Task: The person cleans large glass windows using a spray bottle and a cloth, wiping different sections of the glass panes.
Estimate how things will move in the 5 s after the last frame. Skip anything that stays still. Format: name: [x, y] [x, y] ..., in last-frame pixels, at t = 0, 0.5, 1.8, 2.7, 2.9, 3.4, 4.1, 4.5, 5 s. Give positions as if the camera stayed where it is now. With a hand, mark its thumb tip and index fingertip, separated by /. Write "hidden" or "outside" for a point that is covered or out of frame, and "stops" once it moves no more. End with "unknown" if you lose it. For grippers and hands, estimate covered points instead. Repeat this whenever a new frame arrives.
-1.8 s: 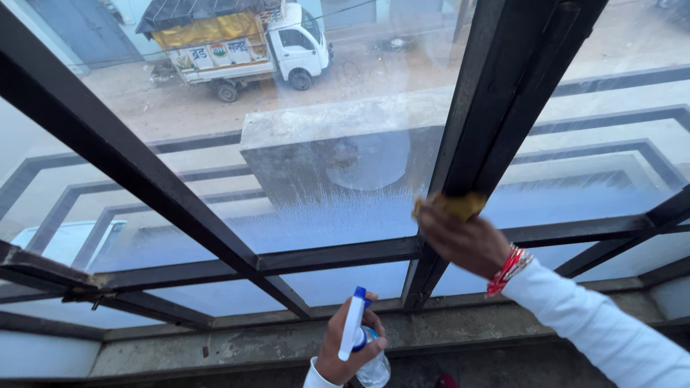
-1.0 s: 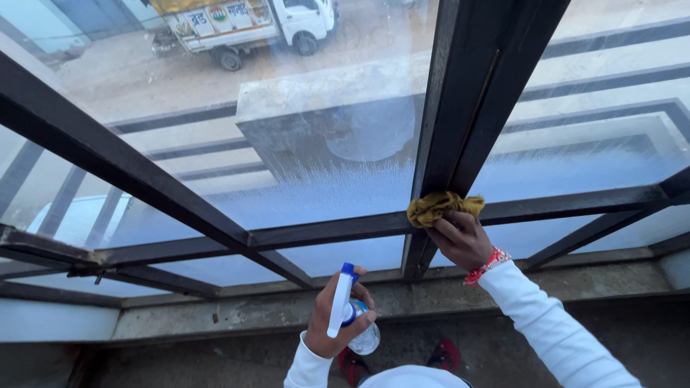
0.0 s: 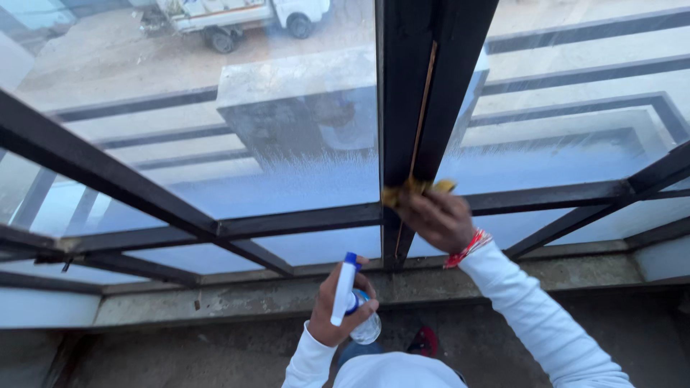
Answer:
clear spray bottle with white and blue nozzle: [354, 302] [375, 290] [453, 302] [452, 277] [456, 271] [479, 264] [506, 262] [502, 268] [475, 274]
yellow cloth: [415, 193] [443, 210] [609, 193] [465, 245] [470, 243] [492, 236] [513, 230] [506, 233] [497, 249]
left hand: [376, 304]/[365, 262] [394, 303]/[391, 259] [474, 314]/[465, 271] [482, 290]/[469, 245] [487, 280]/[471, 237] [511, 271]/[491, 230] [538, 267]/[510, 226] [534, 270]/[505, 230] [508, 287]/[490, 239]
right hand: [407, 210]/[399, 202] [434, 225]/[424, 216] [590, 205]/[603, 191] [481, 276]/[487, 247] [505, 296]/[509, 284] [487, 329]/[489, 324] [513, 332]/[515, 328] [510, 336]/[513, 333] [503, 267]/[509, 226]

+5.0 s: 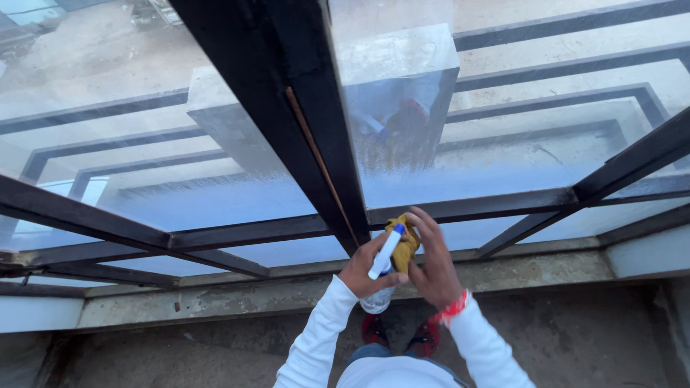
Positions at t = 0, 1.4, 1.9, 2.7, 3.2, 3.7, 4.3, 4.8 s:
clear spray bottle with white and blue nozzle: [381, 266] [400, 276] [445, 276] [390, 275] [394, 274] [442, 288] [440, 292] [446, 297]
yellow cloth: [403, 241] [549, 191] [478, 204] [394, 202] [550, 194] [452, 209] [580, 202] outside
left hand: [406, 279]/[400, 232] [425, 273]/[402, 239] [471, 278]/[450, 240] [416, 275]/[395, 239] [418, 276]/[402, 239] [468, 301]/[457, 256] [469, 304]/[456, 258] [475, 312]/[465, 262]
right hand: [411, 258]/[413, 220] [526, 207]/[541, 191] [477, 219]/[484, 198] [390, 225]/[391, 204] [545, 205]/[559, 190] [460, 228]/[461, 205] [583, 207]/[589, 196] outside

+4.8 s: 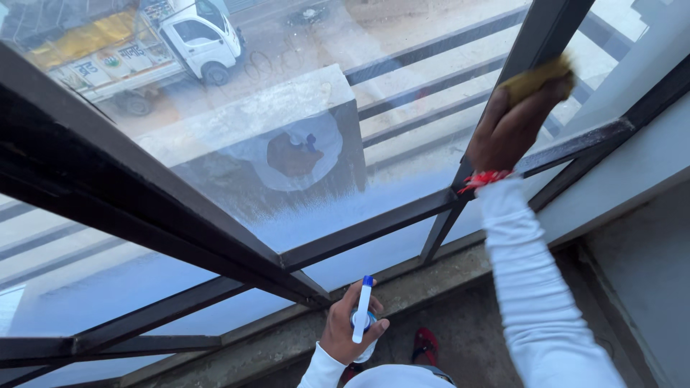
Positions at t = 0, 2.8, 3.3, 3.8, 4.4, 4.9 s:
clear spray bottle with white and blue nozzle: [362, 318] [375, 125] [423, 107] [461, 108] [480, 100] [474, 109]
yellow cloth: [536, 81] outside [511, 66] [529, 59] [552, 51] [522, 112]
left hand: [389, 322]/[371, 278] [414, 139]/[414, 70] [464, 116]/[454, 51] [510, 110]/[479, 50] [528, 101]/[492, 43] [521, 106]/[489, 48]
right hand: [502, 93]/[558, 79] outside [474, 63]/[527, 46] outside [524, 60]/[576, 21] unknown

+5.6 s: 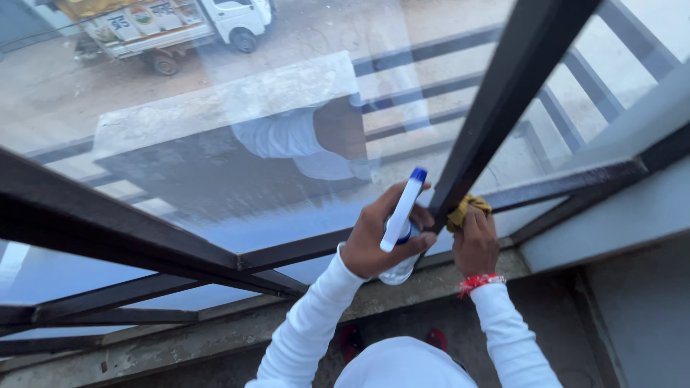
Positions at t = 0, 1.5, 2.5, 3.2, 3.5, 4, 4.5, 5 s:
clear spray bottle with white and blue nozzle: [400, 228] [438, 270] [507, 241] [504, 244] [506, 243] [499, 246] [465, 263] [427, 281]
yellow cloth: [468, 211] [458, 222] [618, 160] [574, 174] [538, 181] [624, 154] [460, 209] [439, 215]
left hand: [435, 240]/[427, 183] [465, 287]/[465, 236] [539, 250]/[518, 210] [533, 251]/[511, 212] [534, 252]/[513, 213] [529, 254]/[508, 215] [494, 270]/[471, 230] [453, 289]/[432, 249]
right hand: [460, 222]/[462, 205] [438, 242]/[441, 226] [615, 174]/[626, 157] [578, 182]/[591, 165] [539, 196]/[552, 168] [621, 172]/[627, 154] [475, 218]/[472, 204] [454, 224]/[453, 209]

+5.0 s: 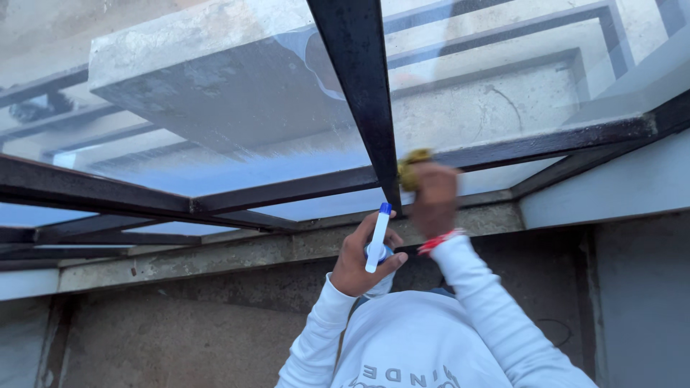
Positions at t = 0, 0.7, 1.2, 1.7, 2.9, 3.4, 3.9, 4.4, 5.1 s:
clear spray bottle with white and blue nozzle: [377, 248] [341, 240] [363, 243] [361, 252] [412, 235] [469, 216] [538, 199] [547, 199] [500, 223]
yellow cloth: [413, 169] [369, 200] [449, 240] [440, 188] [586, 132] [546, 140] [560, 131] [677, 85] [641, 110]
left hand: [404, 258]/[389, 213] [366, 251]/[357, 211] [374, 256]/[373, 224] [375, 262]/[373, 227] [434, 243]/[418, 210] [490, 221]/[478, 184] [557, 205]/[545, 168] [572, 207]/[559, 168] [523, 233]/[513, 191]
right hand: [430, 181]/[428, 164] [362, 215]/[371, 195] [446, 248]/[456, 239] [441, 193]/[451, 185] [578, 161]/[581, 133] [552, 163]/[551, 140] [567, 151]/[573, 124] [656, 110]/[682, 75] [604, 138]/[639, 100]

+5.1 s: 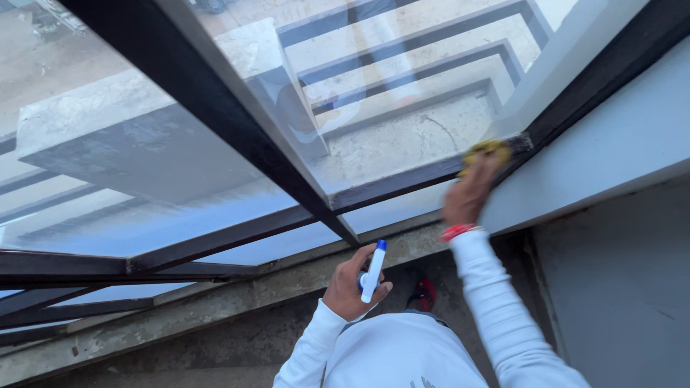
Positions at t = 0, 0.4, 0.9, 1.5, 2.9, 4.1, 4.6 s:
clear spray bottle with white and blue nozzle: [370, 279] [296, 323] [241, 350] [209, 362] [260, 373] [114, 383] [96, 384]
yellow cloth: [485, 156] [420, 196] [289, 257] [280, 260] [293, 263] [306, 240] [189, 283]
left hand: [391, 286]/[380, 245] [319, 331]/[308, 287] [263, 355]/[248, 312] [231, 367]/[216, 325] [283, 370]/[258, 332] [139, 383]/[121, 345] [117, 387]/[104, 347]
right hand: [465, 181]/[480, 149] [426, 215]/[421, 187] [308, 269]/[296, 242] [283, 268]/[284, 249] [299, 271]/[289, 258] [302, 243]/[312, 234] [195, 288]/[195, 274]

